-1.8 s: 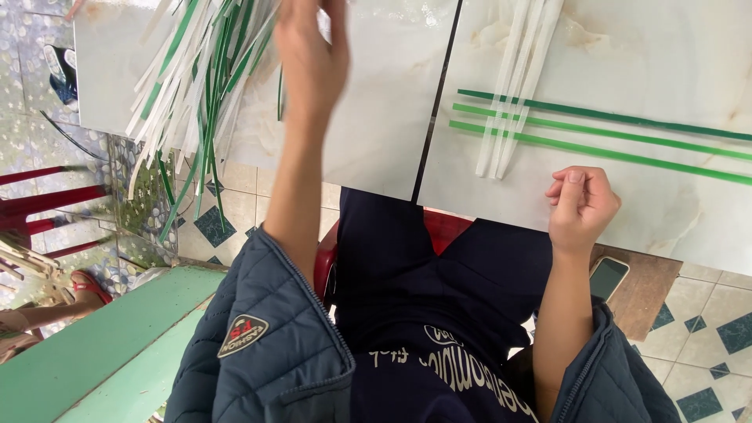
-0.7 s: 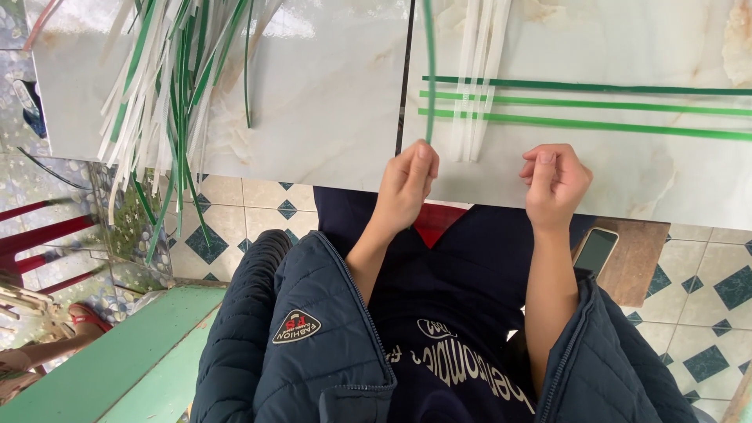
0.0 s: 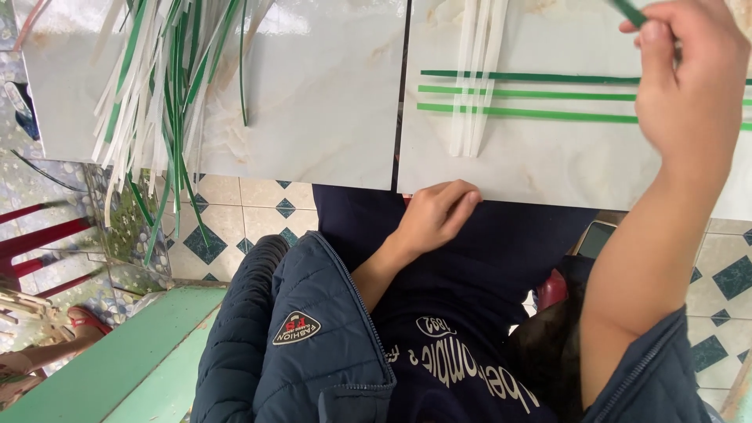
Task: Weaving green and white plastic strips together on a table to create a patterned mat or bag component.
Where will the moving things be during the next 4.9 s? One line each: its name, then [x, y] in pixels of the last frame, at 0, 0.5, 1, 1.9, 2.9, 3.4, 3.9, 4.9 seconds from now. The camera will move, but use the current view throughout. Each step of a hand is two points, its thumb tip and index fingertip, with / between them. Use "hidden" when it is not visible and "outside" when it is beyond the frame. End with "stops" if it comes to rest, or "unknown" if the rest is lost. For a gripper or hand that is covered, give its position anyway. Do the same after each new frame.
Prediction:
dark green plastic strip: [632, 14] [580, 39] [593, 35] [427, 66] [259, 58] stops
bright green plastic strip: hidden hidden hidden hidden hidden [167, 72] [169, 71] [158, 122]
left hand: [476, 196]/[476, 200] [463, 186]/[467, 193] [463, 184]/[467, 190] [410, 165]/[405, 154] [178, 111]/[166, 96] [166, 95]/[165, 99] [162, 103]/[170, 96] [147, 161]/[148, 167]
right hand: [656, 24]/[635, 27] [622, 44]/[598, 60] [640, 42]/[614, 55] [412, 122]/[409, 118] [503, 161]/[491, 163] stops

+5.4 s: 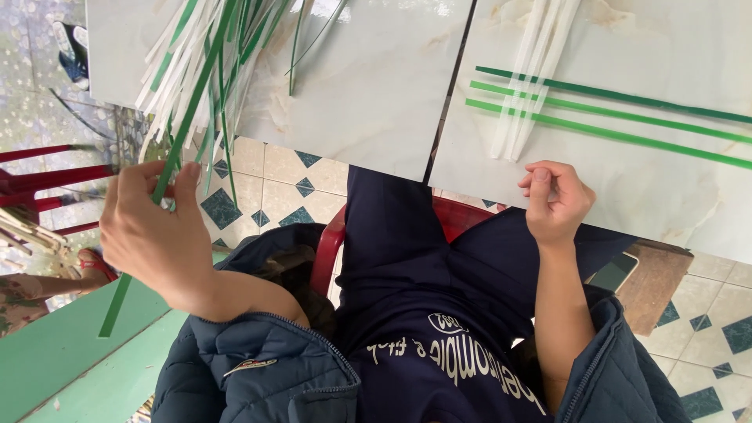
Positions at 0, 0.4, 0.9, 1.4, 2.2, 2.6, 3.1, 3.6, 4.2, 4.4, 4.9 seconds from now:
bright green plastic strip: [194, 106] [259, 92] [594, 147] [630, 124] [577, 109] [579, 116] [609, 148] [623, 135] [588, 111] [579, 113] [520, 101]
left hand: [183, 156]/[162, 168] [201, 146]/[213, 156] [502, 160]/[522, 155] [510, 210]/[522, 195] [400, 158]/[404, 148] [359, 112]/[326, 88] [501, 209]/[500, 190] [502, 187]/[507, 185] [503, 181]/[511, 172] [497, 175]/[506, 174] [483, 176]/[488, 184]
right hand: [544, 168]/[532, 170] [547, 165]/[532, 166] [551, 156]/[528, 149] [590, 156]/[551, 170] [554, 158]/[520, 184] [516, 183]/[494, 172] [537, 178]/[510, 171] [536, 170]/[525, 169] [520, 169]/[519, 158] [517, 165]/[514, 160] [501, 172]/[491, 170]

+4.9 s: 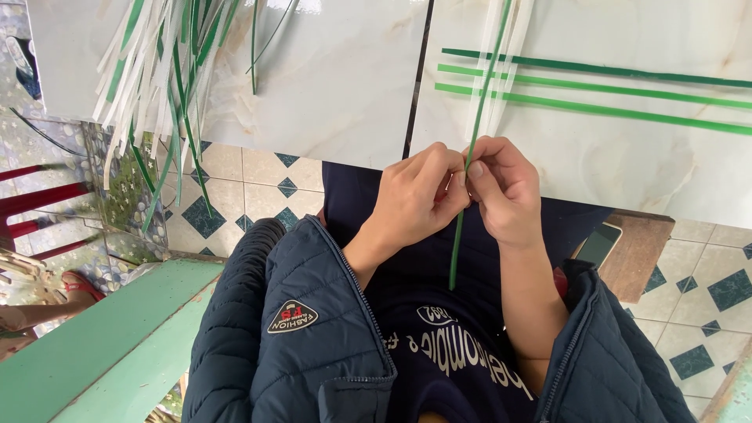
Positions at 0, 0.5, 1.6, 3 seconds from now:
bright green plastic strip: [485, 88] [503, 94] [623, 148] [639, 145]
left hand: [455, 169]/[460, 177] [456, 169]/[467, 161] [262, 166]/[263, 166] [492, 188]/[484, 157]
right hand: [474, 163]/[465, 160] [483, 163]/[475, 159] [592, 154]/[592, 157] [661, 132]/[658, 121]

